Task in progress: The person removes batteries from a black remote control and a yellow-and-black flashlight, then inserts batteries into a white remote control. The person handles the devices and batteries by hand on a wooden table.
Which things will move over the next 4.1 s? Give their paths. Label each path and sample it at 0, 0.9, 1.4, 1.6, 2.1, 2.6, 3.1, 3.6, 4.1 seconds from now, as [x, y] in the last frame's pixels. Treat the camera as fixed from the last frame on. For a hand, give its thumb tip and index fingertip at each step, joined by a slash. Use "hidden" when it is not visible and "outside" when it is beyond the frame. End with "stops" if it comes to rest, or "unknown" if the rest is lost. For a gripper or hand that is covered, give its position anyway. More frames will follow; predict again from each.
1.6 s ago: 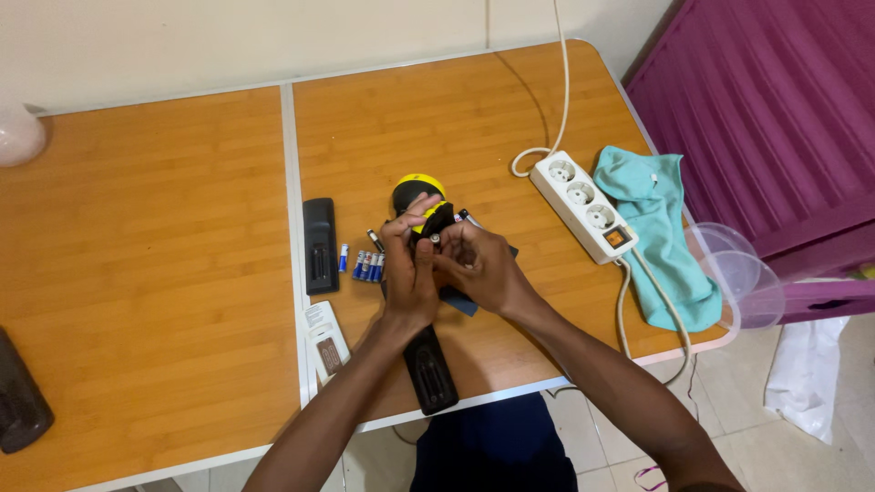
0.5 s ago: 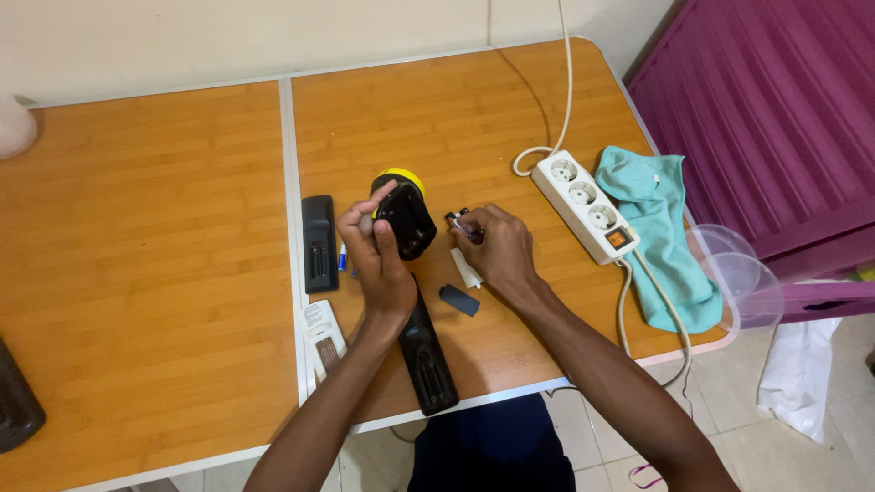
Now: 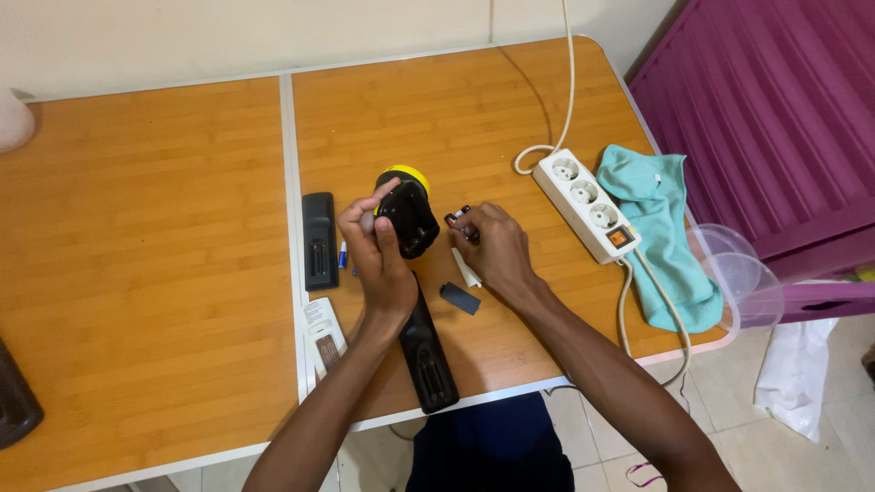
yellow-and-black flashlight: [406, 212] [445, 205] [462, 204] [461, 204] [479, 224] [546, 276] [555, 292] [554, 297] hidden
left hand: [382, 221]/[378, 200] [405, 220]/[405, 213] [436, 231]/[419, 221] [435, 233]/[418, 221] [459, 250]/[439, 226] [530, 313]/[522, 272] [536, 336]/[534, 302] [535, 326]/[529, 304] [480, 266]/[463, 224]
right hand: [453, 234]/[457, 226] [477, 216]/[472, 198] [502, 196]/[499, 184] [501, 194]/[497, 184] [504, 206]/[498, 199] [576, 272]/[573, 261] [582, 302]/[586, 288] [570, 309]/[589, 284] [502, 307]/[545, 249]

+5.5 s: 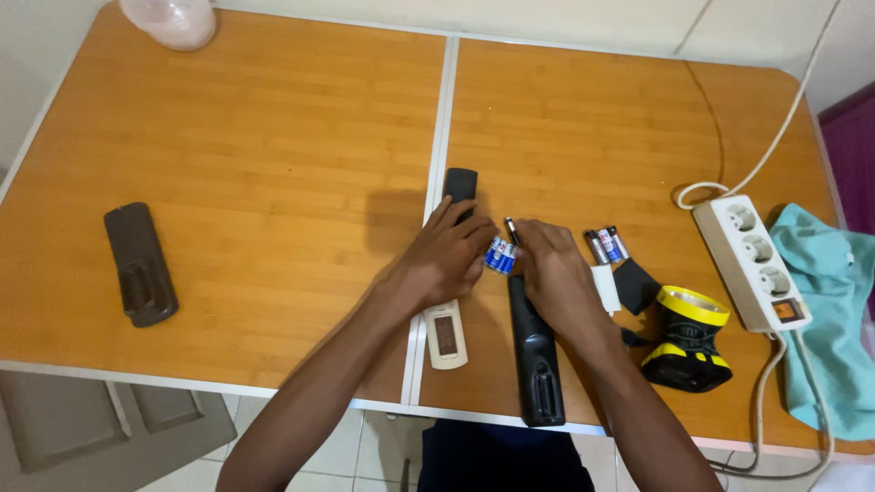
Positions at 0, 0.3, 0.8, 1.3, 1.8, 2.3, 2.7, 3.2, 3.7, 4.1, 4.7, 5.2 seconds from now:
black AAA battery: [511, 231] [511, 231] [516, 221] [493, 235] [480, 241] [477, 242] [475, 251] [470, 265] [457, 295] [459, 307] [458, 298] [500, 273]
white remote control: [444, 329] [444, 329] [444, 329] [444, 329] [444, 329] [444, 329] [444, 329] [444, 329] [447, 325] [447, 324] [438, 334] [471, 271]
left hand: [483, 258]/[496, 233] [477, 254]/[491, 219] [480, 249]/[488, 220] [485, 238]/[489, 219] [485, 237]/[479, 228] [481, 227]/[479, 224] [486, 227]/[482, 225] [456, 279]/[421, 268] [445, 301]/[420, 280] [435, 337]/[423, 286] [463, 322]/[453, 285] [463, 235]/[451, 208]
right hand: [517, 251]/[516, 222] [511, 251]/[510, 231] [519, 236]/[521, 221] [508, 248]/[524, 226] [498, 257]/[510, 236] [494, 261]/[504, 239] [490, 268]/[497, 243] [481, 279]/[476, 244] [464, 307]/[460, 286] [465, 317]/[463, 295] [472, 298]/[465, 284] [520, 278]/[524, 248]

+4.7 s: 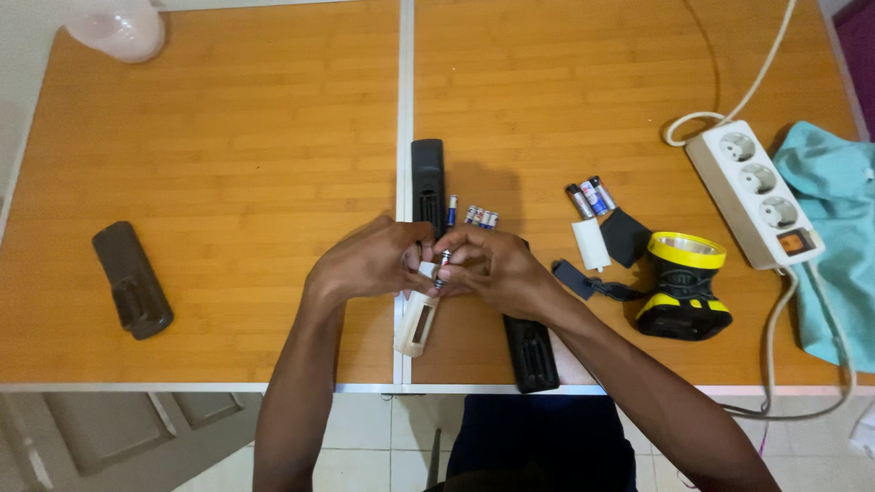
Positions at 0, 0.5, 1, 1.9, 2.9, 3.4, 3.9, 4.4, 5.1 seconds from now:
black AAA battery: [442, 269] [482, 238] [493, 230] [519, 211] [524, 212] [514, 211] [506, 218] [495, 217] [487, 219]
white remote control: [418, 309] [439, 243] [440, 215] [470, 201] [477, 197] [478, 198] [484, 222] [471, 217] [467, 217]
left hand: [436, 296]/[424, 259] [415, 207]/[400, 180] [406, 184]/[390, 157] [452, 228]/[450, 183] [465, 227]/[456, 178] [463, 224]/[461, 181] [464, 244]/[477, 188] [473, 250]/[477, 189] [472, 246]/[476, 194]
right hand: [443, 271]/[436, 256] [484, 245]/[486, 212] [493, 237]/[501, 203] [519, 216]/[537, 190] [522, 217]/[531, 196] [515, 216]/[529, 192] [505, 224]/[523, 205] [505, 225]/[522, 228] [497, 229]/[501, 220]

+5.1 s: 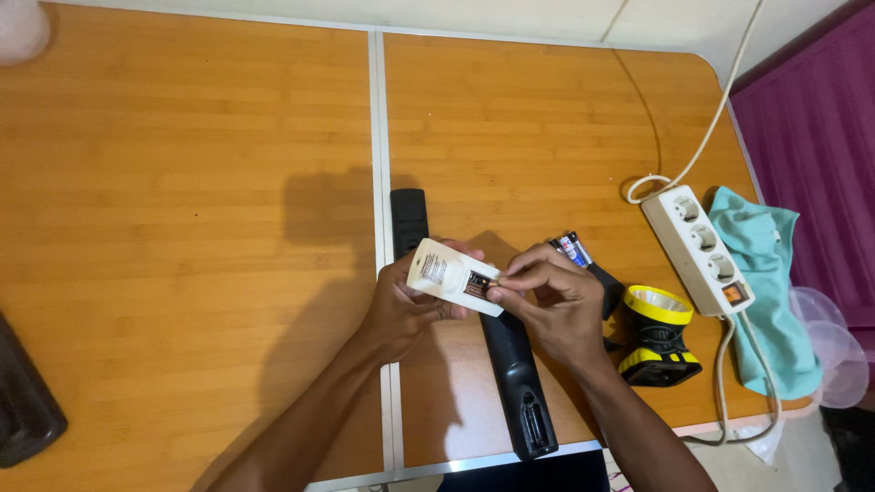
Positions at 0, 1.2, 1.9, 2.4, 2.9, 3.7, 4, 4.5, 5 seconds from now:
black AAA battery: [483, 282] [420, 254] [432, 285] [437, 296] [444, 301] hidden hidden hidden [443, 299]
blue-and-white AAA battery: hidden [441, 265] hidden hidden [499, 291] [501, 278] [502, 275] [491, 276] [494, 283]
white remote control: [458, 277] [411, 237] [431, 263] [436, 274] [445, 277] [459, 278] [460, 277] [453, 270] [445, 275]
left hand: [469, 311]/[467, 254] [382, 241]/[418, 218] [404, 262]/[439, 237] [413, 277]/[445, 252] [418, 279]/[457, 261] [481, 314]/[462, 250] [484, 314]/[458, 253] [471, 300]/[458, 252] [416, 268]/[466, 282]
right hand: [492, 292]/[499, 284] [491, 271]/[490, 252] [444, 297]/[441, 259] [450, 293]/[458, 250] [480, 299]/[506, 270] [485, 287]/[494, 265] [484, 286]/[493, 263] [482, 288]/[499, 259] [485, 301]/[511, 261]

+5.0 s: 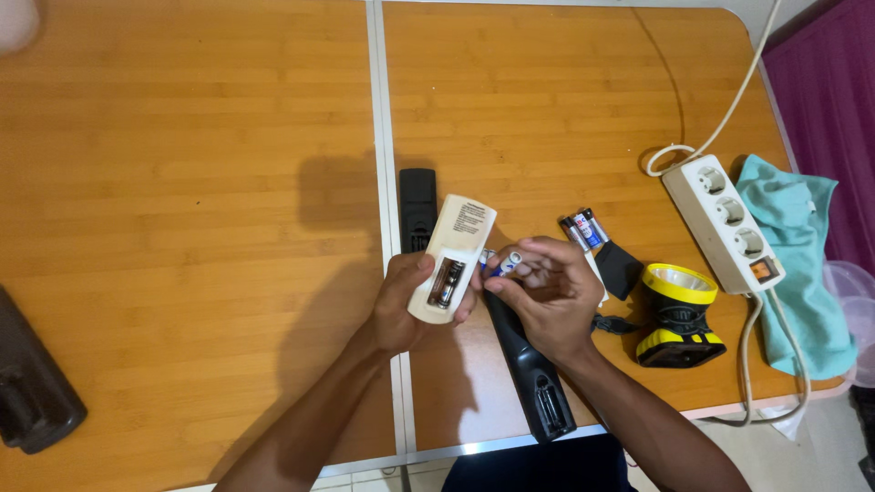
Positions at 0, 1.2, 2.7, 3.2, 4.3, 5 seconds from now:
blue-and-white AAA battery: [505, 267] [519, 270] [476, 284] [503, 287] [485, 292] [450, 302]
white remote control: [453, 260] [460, 270] [465, 267] [463, 266] [462, 270] [457, 278]
left hand: [421, 253]/[475, 267] [429, 265]/[476, 292] [450, 268]/[482, 261] [445, 269]/[485, 257] [448, 277]/[483, 255] [416, 274]/[482, 257]
right hand: [495, 285]/[522, 244] [514, 279]/[537, 248] [465, 312]/[477, 309] [503, 293]/[515, 276] [492, 300]/[500, 280] [454, 312]/[461, 289]

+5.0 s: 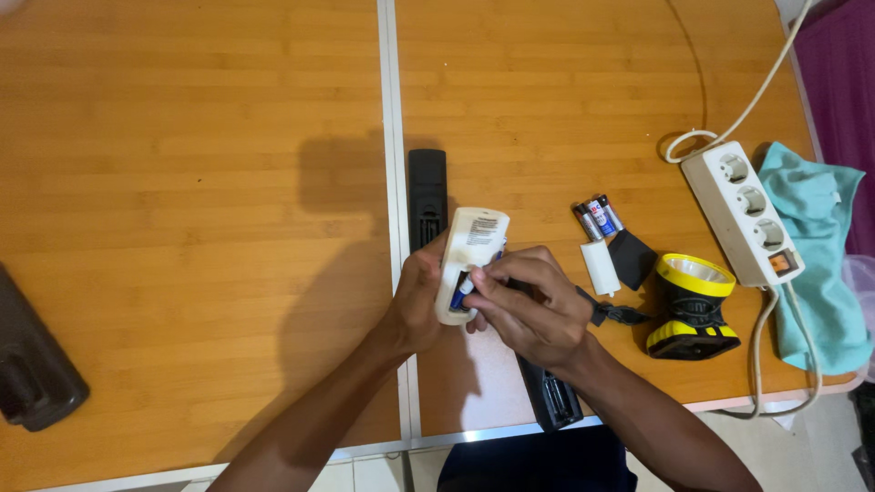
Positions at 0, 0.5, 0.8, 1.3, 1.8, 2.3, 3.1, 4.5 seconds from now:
black AAA battery: hidden hidden hidden hidden [427, 242] [438, 240] [556, 255] [595, 237]
blue-and-white AAA battery: [462, 291] [459, 291] [457, 290] [458, 287] [413, 239] [428, 242] [546, 256] [578, 246]
white remote control: [470, 267] [470, 267] [465, 267] [463, 263] [413, 224] [430, 221] [547, 232] [572, 200]
white battery cover: [600, 268] [600, 268] [600, 268] [600, 268] hidden hidden hidden [618, 262]
left hand: [427, 262]/[497, 244] [435, 254]/[495, 244] [433, 258]/[487, 238] [432, 250]/[480, 235] [429, 236]/[423, 187] [457, 239]/[432, 197] [562, 269]/[538, 201] [586, 240]/[563, 166]
right hand: [466, 301]/[474, 278] [462, 301]/[462, 273] [465, 300]/[461, 274] [468, 300]/[459, 272] [553, 203]/[551, 183] [565, 249]/[578, 213] [591, 221]/[581, 222] [637, 267]/[665, 286]

